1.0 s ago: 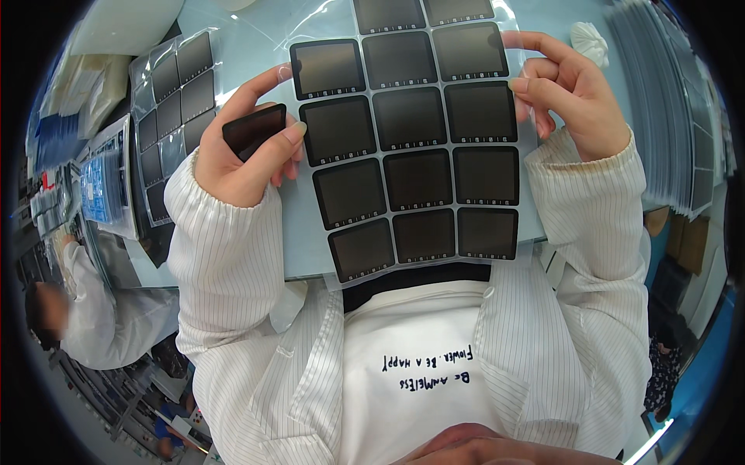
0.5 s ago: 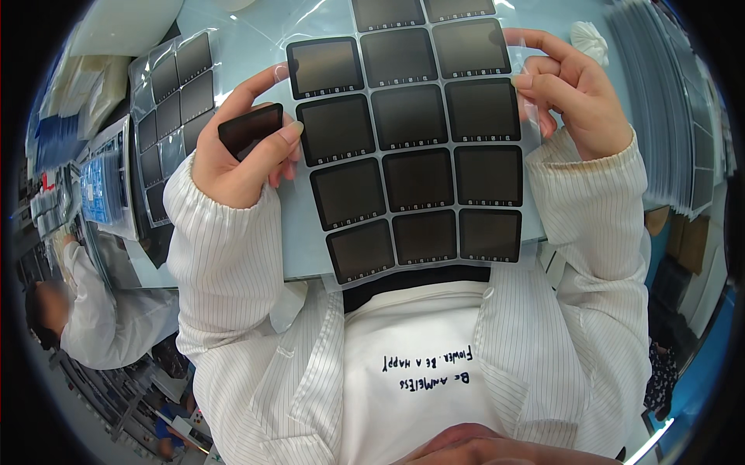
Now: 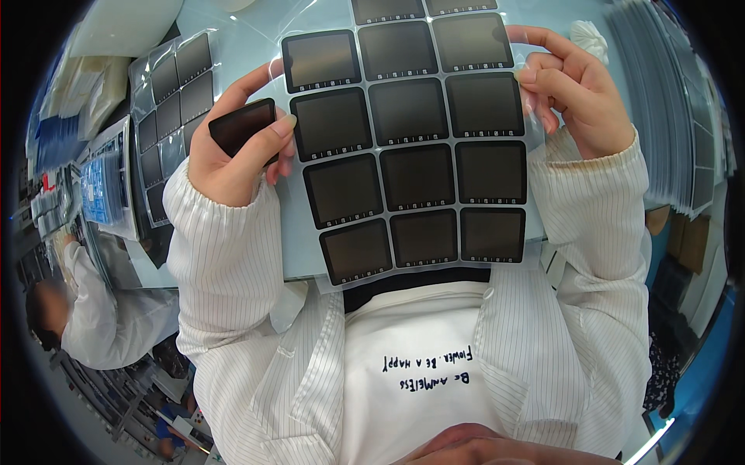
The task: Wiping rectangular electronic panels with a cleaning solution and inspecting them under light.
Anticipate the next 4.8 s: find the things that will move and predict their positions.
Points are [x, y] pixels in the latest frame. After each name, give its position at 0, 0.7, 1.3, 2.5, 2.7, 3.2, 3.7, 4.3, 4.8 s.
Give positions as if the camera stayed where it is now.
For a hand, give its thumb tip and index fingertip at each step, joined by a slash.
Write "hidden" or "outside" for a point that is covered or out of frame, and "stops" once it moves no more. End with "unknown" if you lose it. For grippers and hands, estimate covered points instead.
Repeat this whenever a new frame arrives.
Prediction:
right hand: [526, 68]/[507, 36] [521, 73]/[505, 39] [519, 74]/[501, 42] [525, 68]/[504, 44] [526, 68]/[505, 43] [524, 67]/[504, 42] [528, 66]/[506, 40] [530, 66]/[504, 41] [522, 67]/[496, 50]

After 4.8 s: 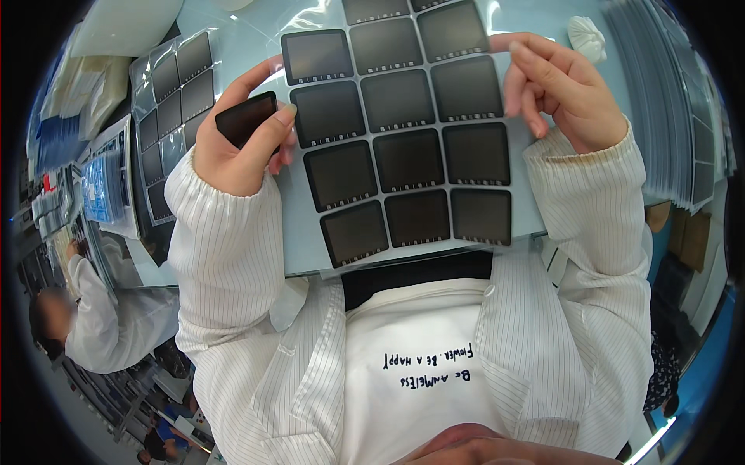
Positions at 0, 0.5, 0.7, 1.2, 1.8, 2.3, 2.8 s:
clear film sheet of dark panels: [398, 99] [391, 99] [385, 85] [362, 108] [343, 107] [349, 102] [373, 82]
dark rectangular panel: [247, 119] [254, 118] [235, 119] [301, 145] [297, 141] [298, 136] [297, 142]
dark rectangular panel: [409, 160] [397, 160] [402, 146] hidden hidden hidden [351, 165]
left hand: [287, 113]/[284, 68] [294, 111]/[274, 59] [292, 105]/[261, 55] [371, 165]/[338, 123] [359, 148]/[335, 120] [355, 147]/[327, 124] [338, 155]/[333, 128]
right hand: [517, 61]/[492, 45] [479, 209]/[463, 141] [483, 164]/[457, 118] [395, 168]/[380, 155] [373, 172]/[365, 151] [388, 168]/[390, 155] [456, 131]/[447, 111]

